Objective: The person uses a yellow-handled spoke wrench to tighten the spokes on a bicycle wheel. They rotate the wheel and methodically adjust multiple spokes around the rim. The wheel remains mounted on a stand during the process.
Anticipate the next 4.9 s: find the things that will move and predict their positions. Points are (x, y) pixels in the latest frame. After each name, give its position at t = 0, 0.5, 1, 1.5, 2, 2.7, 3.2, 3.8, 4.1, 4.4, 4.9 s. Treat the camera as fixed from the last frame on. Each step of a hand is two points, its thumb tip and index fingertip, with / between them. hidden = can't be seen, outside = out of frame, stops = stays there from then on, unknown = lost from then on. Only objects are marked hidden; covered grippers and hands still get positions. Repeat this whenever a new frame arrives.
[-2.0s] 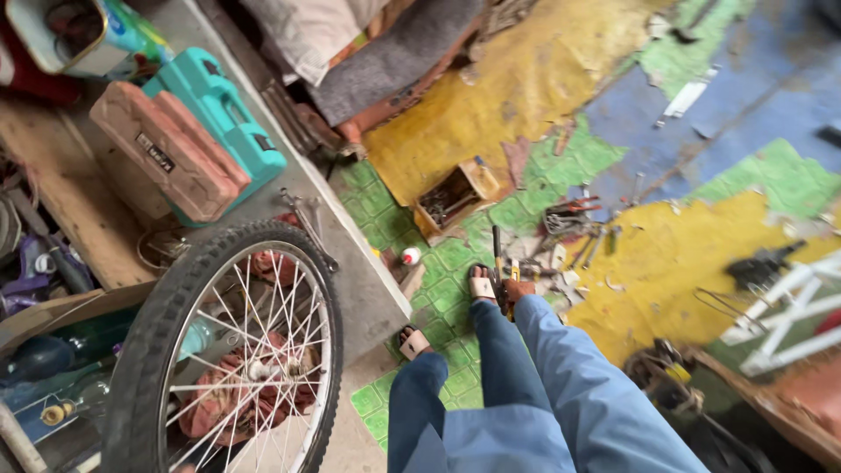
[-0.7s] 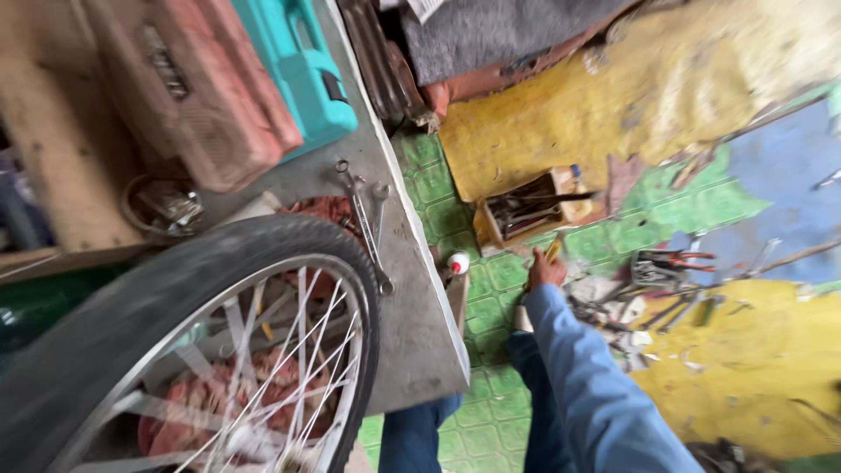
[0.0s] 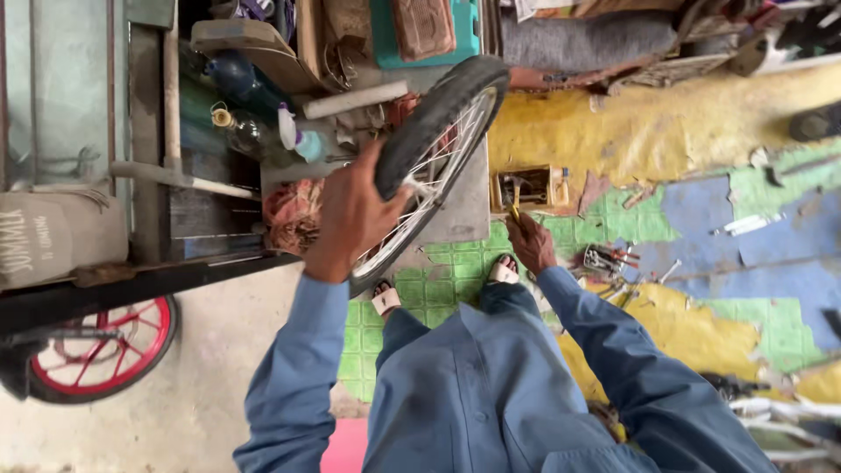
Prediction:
bicycle wheel with black tire: (420, 177) (428, 168) (429, 143) (417, 143) (415, 145) (413, 144) (414, 143) (419, 150) (426, 153) (428, 160) (438, 166)
yellow-handled wrench: (514, 212) (463, 241) (464, 198) (452, 205) (452, 205) (461, 203) (461, 192) stops
left hand: (409, 189)/(386, 142) (440, 151)/(433, 109) (446, 124)/(427, 83) (437, 128)/(418, 88) (426, 107)/(405, 62) (423, 108)/(399, 59) (426, 118)/(408, 78) (442, 138)/(420, 97) (448, 146)/(430, 102) (454, 155)/(439, 101) (468, 171)/(453, 128)
right hand: (507, 222)/(510, 225) (460, 235)/(465, 239) (462, 199)/(464, 199) (453, 201)/(453, 198) (451, 203)/(453, 199) (465, 196)/(463, 196) (459, 193)/(460, 191) (458, 198)/(459, 194) (458, 199)/(458, 192) (448, 197)/(447, 171) (450, 193)/(446, 176)

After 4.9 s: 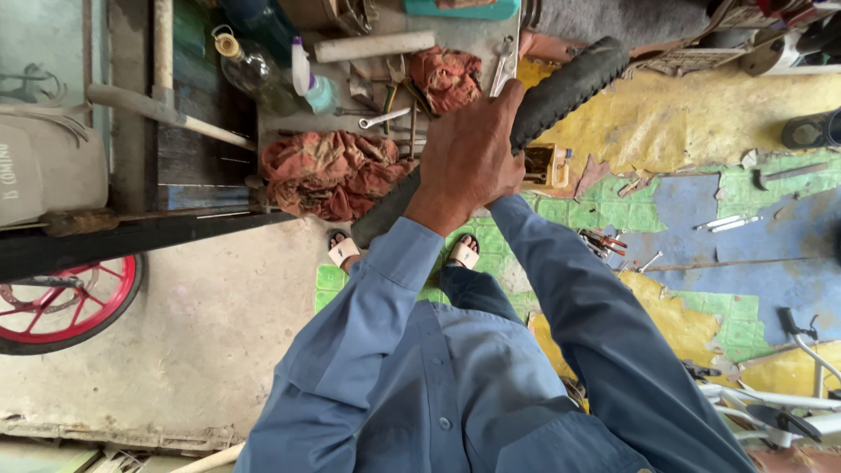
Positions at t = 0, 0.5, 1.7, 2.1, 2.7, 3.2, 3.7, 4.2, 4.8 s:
bicycle wheel with black tire: (488, 142) (468, 120) (448, 106) (441, 106) (447, 106) (446, 107) (447, 109) (456, 118) (463, 116)
left hand: (516, 151)/(512, 100) (489, 115)/(480, 62) (460, 62)/(427, 1) (456, 56)/(423, 9) (450, 59)/(421, 2) (449, 61)/outside (450, 67)/(425, 8) (460, 97)/(436, 46) (477, 84)/(452, 23)
right hand: (467, 167)/(464, 149) (471, 168)/(473, 165) (470, 172)/(470, 171) (477, 157)/(482, 167) (472, 156)/(467, 166) (464, 158)/(458, 168) (474, 157)/(468, 168) (482, 150)/(481, 161) (470, 169)/(472, 164)

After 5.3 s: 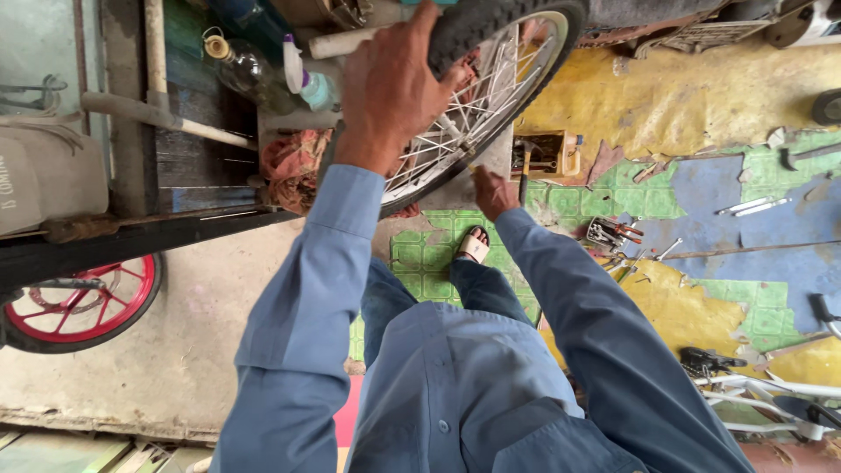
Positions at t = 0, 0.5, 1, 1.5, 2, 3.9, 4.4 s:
bicycle wheel with black tire: (453, 105) (454, 105) (463, 110) (465, 112) (463, 104) (441, 93) (447, 102)
left hand: (465, 68)/(436, 7) (463, 68)/(435, 13) (484, 95)/(461, 45) (493, 96)/(468, 45) (484, 87)/(460, 37) (458, 38)/outside (462, 56)/outside
right hand: (471, 166)/(471, 163) (476, 162)/(478, 163) (470, 172)/(469, 162) (466, 162)/(467, 158) (466, 164)/(471, 161) (471, 160)/(476, 162) (463, 149)/(468, 158)

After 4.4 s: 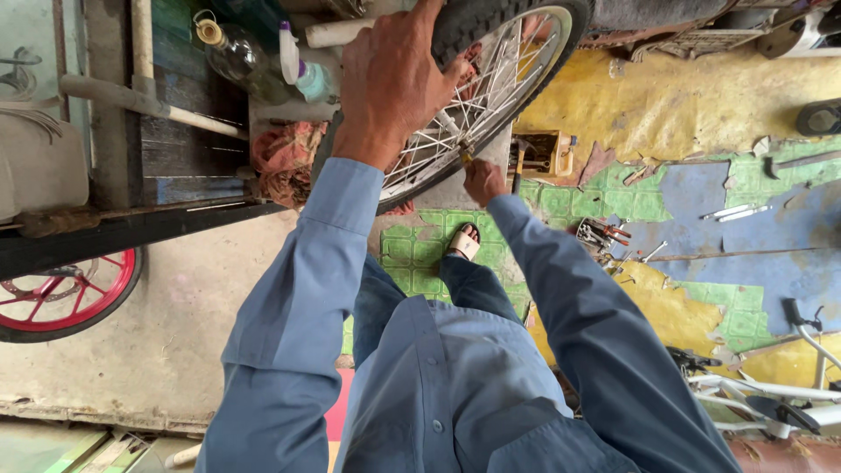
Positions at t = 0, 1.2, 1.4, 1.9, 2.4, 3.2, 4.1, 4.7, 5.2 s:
bicycle wheel with black tire: (451, 102) (461, 105) (465, 109) (468, 112) (463, 106) (460, 103) (459, 106) (476, 120) (474, 113)
yellow-handled wrench: (467, 158) (472, 154) (476, 157) (481, 158) (475, 159) (467, 180) (448, 176) hidden hidden
left hand: (468, 56)/outside (485, 86)/(462, 30) (492, 92)/(470, 34) (501, 100)/(479, 34) (490, 87)/(466, 32) (483, 77)/(461, 6) (484, 80)/(464, 10) (507, 115)/(492, 41) (507, 98)/(486, 34)
right hand: (461, 147)/(464, 157) (462, 156)/(461, 151) (460, 154)/(458, 145) (459, 153)/(458, 144) (464, 149)/(469, 160) (461, 170)/(467, 180) (447, 167)/(444, 181) (432, 158)/(441, 155) (428, 168)/(441, 150)

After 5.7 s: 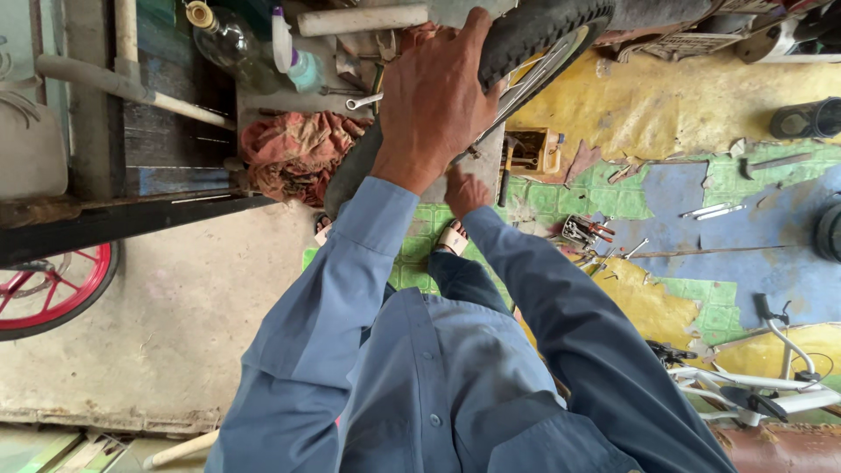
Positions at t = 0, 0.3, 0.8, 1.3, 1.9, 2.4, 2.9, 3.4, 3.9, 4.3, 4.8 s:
bicycle wheel with black tire: (467, 97) (468, 96) (454, 94) (441, 93) (447, 94) (448, 93) (447, 92) (446, 93) (460, 99) stops

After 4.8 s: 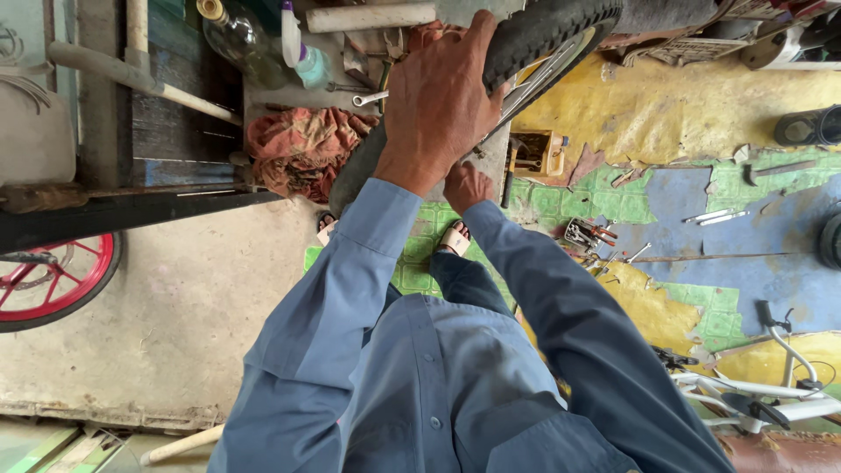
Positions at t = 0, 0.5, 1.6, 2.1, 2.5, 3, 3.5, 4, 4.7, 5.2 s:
bicycle wheel with black tire: (472, 99) (475, 102) hidden hidden hidden (452, 90) (476, 105) (489, 122) (490, 127) (480, 113)
right hand: (451, 168)/(454, 159) (450, 167)/(454, 167) (453, 165)/(448, 148) (451, 165)/(447, 146) (451, 168)/(447, 152) (448, 164)/(447, 149) (442, 155)/(450, 144) (457, 123)/(443, 114) (446, 132)/(430, 130) (444, 157)/(443, 162)

